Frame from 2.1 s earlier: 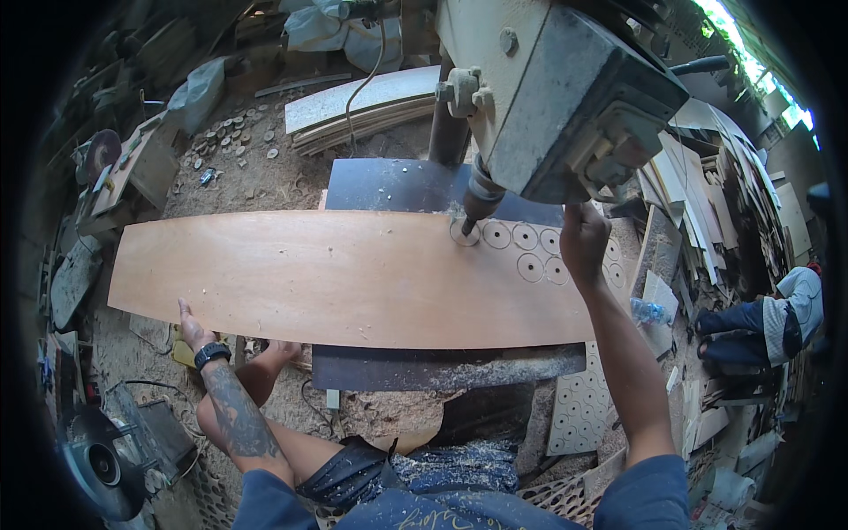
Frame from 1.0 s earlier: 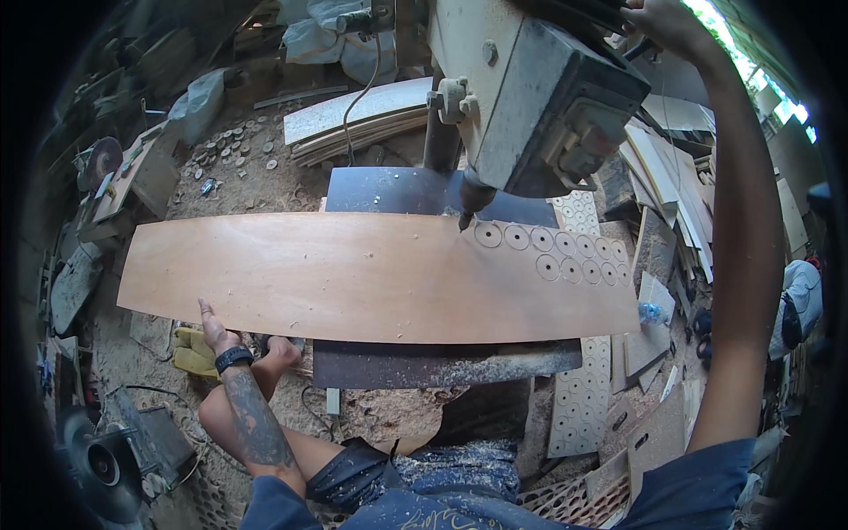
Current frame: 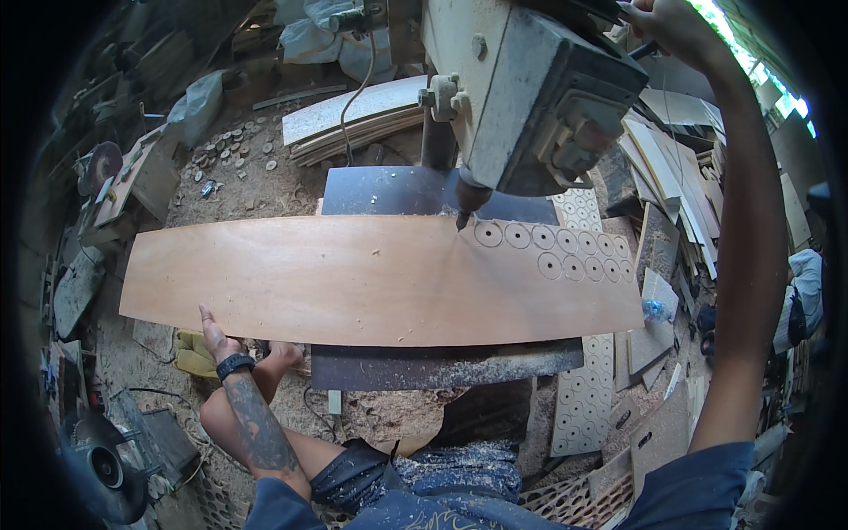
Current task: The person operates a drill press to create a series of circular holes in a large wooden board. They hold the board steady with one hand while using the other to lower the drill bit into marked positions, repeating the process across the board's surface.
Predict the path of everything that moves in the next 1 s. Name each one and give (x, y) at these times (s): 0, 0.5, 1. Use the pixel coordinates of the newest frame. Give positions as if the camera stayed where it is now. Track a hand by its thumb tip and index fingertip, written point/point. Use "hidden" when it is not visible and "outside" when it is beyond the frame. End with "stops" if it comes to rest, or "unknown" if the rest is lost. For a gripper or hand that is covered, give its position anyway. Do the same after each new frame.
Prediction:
drill press feed lever: (633, 26) (633, 158) (609, 182)
right hand: (627, 11)/(644, 32) (643, 163)/(665, 189) (598, 189)/(610, 222)

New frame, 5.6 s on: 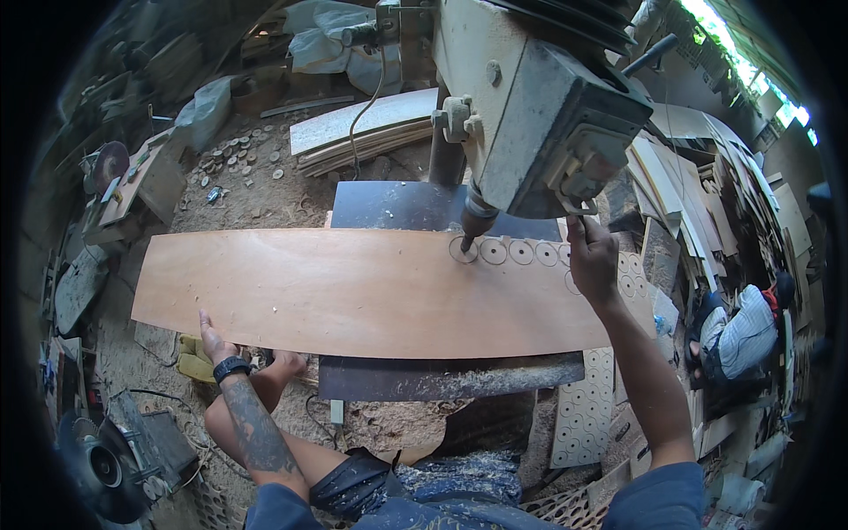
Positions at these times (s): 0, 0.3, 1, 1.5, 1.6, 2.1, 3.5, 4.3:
long plywood board: hidden (393, 295) (394, 291) (416, 292) stops
drill press feed lever: (582, 225) (576, 229) (647, 144) (639, 39) (639, 40) (637, 76) (579, 226) (640, 64)
right hand: (571, 214)/(574, 241) (564, 213)/(566, 236) (632, 123)/(654, 129) (626, 30)/(628, 37) (631, 34)/(636, 42) (624, 71)/(658, 94) (562, 217)/(569, 240) (614, 41)/(639, 29)

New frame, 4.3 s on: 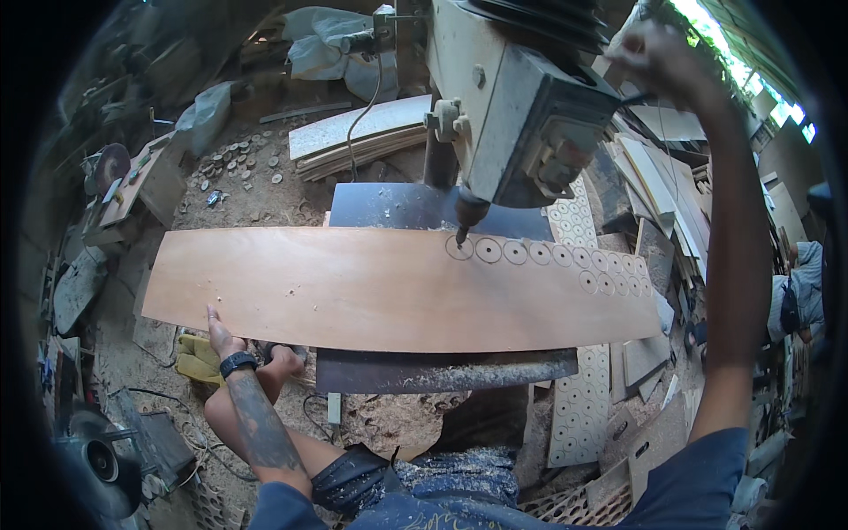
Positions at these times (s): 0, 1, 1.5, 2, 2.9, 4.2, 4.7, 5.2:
long plywood board: (412, 290) (434, 291) (433, 292) (433, 290) (433, 295) (452, 293) stops
drill press feed lever: (620, 64) (620, 45) (605, 181) (592, 203) (556, 222) (616, 49) (616, 80) (595, 194)
left hand: (206, 303)/(222, 296) (222, 303)/(246, 294) (206, 301)/(223, 292) (209, 304)/(224, 296) (212, 305)/(227, 297) (232, 307)/(258, 300) (237, 310)/(264, 303) (226, 305)/(249, 298)
right hand: (594, 43)/(619, 30) (606, 30)/(615, 40) (612, 195)/(623, 206) (576, 209)/(595, 244) (543, 208)/(548, 232) (604, 36)/(611, 44) (610, 68)/(635, 89) (599, 202)/(603, 210)

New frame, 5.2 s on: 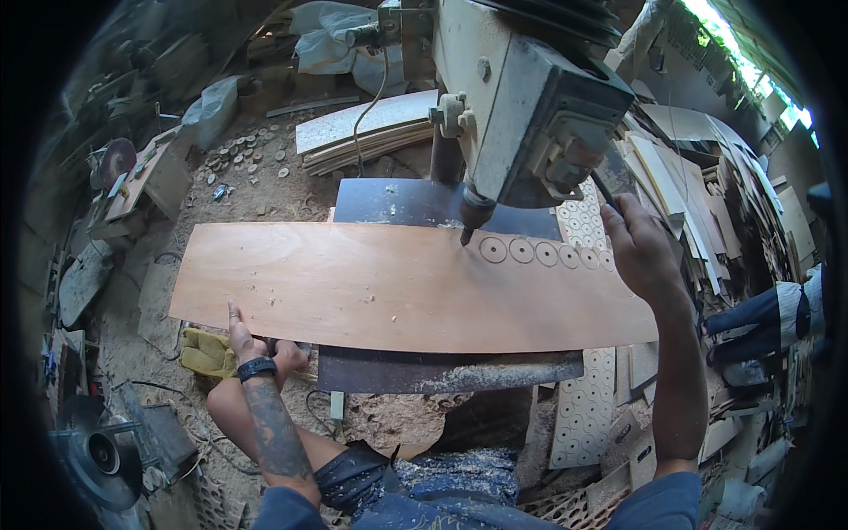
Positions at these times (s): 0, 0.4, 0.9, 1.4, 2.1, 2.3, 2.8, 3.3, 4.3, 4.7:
drill press feed lever: (606, 193) (590, 211) (571, 221) (582, 221) (630, 33) (630, 36) (632, 40) (633, 130) (575, 217) (561, 221)
left hand: (229, 299)/(252, 293) (230, 300)/(253, 293) (226, 302)/(252, 294) (222, 302)/(243, 292) (239, 306)/(264, 298) (246, 311)/(273, 302) (246, 310)/(270, 300) stops
right hand: (610, 202)/(613, 211) (573, 214)/(583, 248) (555, 211)/(563, 240) (560, 217)/(574, 237) (613, 5)/(622, 17) (610, 6)/(620, 17) (605, 6)/(621, 21) (629, 109)/(651, 132) (575, 215)/(562, 241) (564, 213)/(555, 231)

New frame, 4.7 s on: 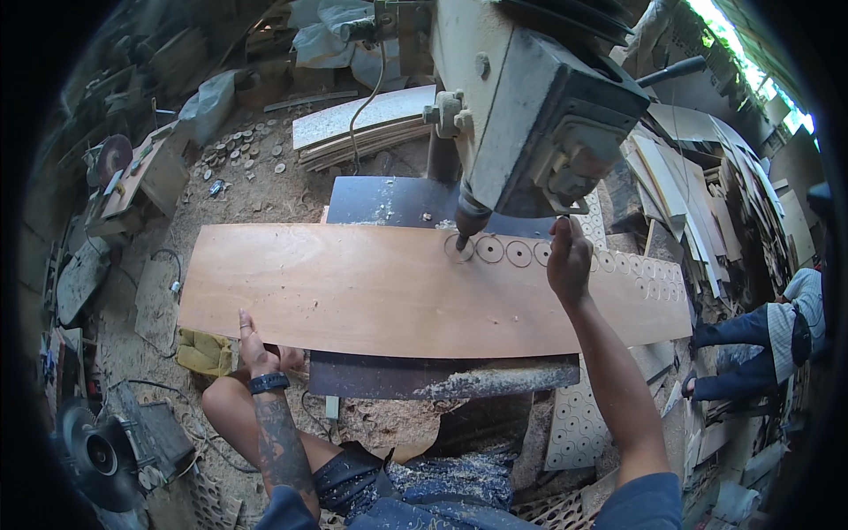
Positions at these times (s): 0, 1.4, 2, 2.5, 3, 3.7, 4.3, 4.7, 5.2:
long plywood board: (470, 294) (412, 297) hidden hidden hidden hidden hidden hidden hidden
drill press feed lever: (562, 225) (622, 29) (630, 33) (631, 33) (632, 36) (635, 38) (623, 193) (610, 206) (589, 224)
right hand: (564, 217)/(555, 235) (606, 2)/(610, 6) (615, 8)/(619, 10) (615, 5)/(620, 9) (617, 5)/(620, 16) (634, 24)/(641, 40) (636, 208)/(647, 223) (605, 221)/(623, 238) (570, 215)/(578, 249)

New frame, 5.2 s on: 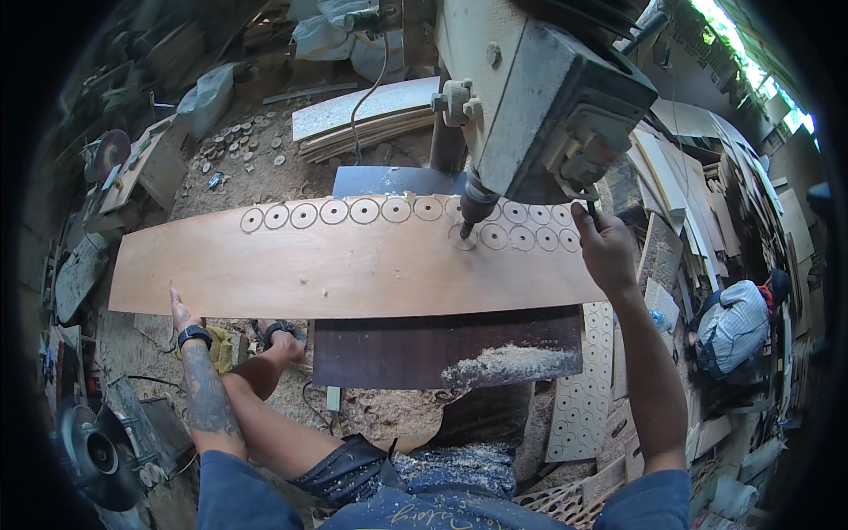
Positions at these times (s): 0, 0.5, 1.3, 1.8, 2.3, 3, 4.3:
drill press feed lever: (592, 215) (574, 219) (639, 50) (646, 32) (650, 38) (625, 180) (572, 220)
right hand: (574, 205)/(581, 239) (559, 202)/(559, 223) (630, 47)/(645, 45) outside (633, 2)/(642, 19) (627, 188)/(630, 191) (560, 204)/(556, 223)

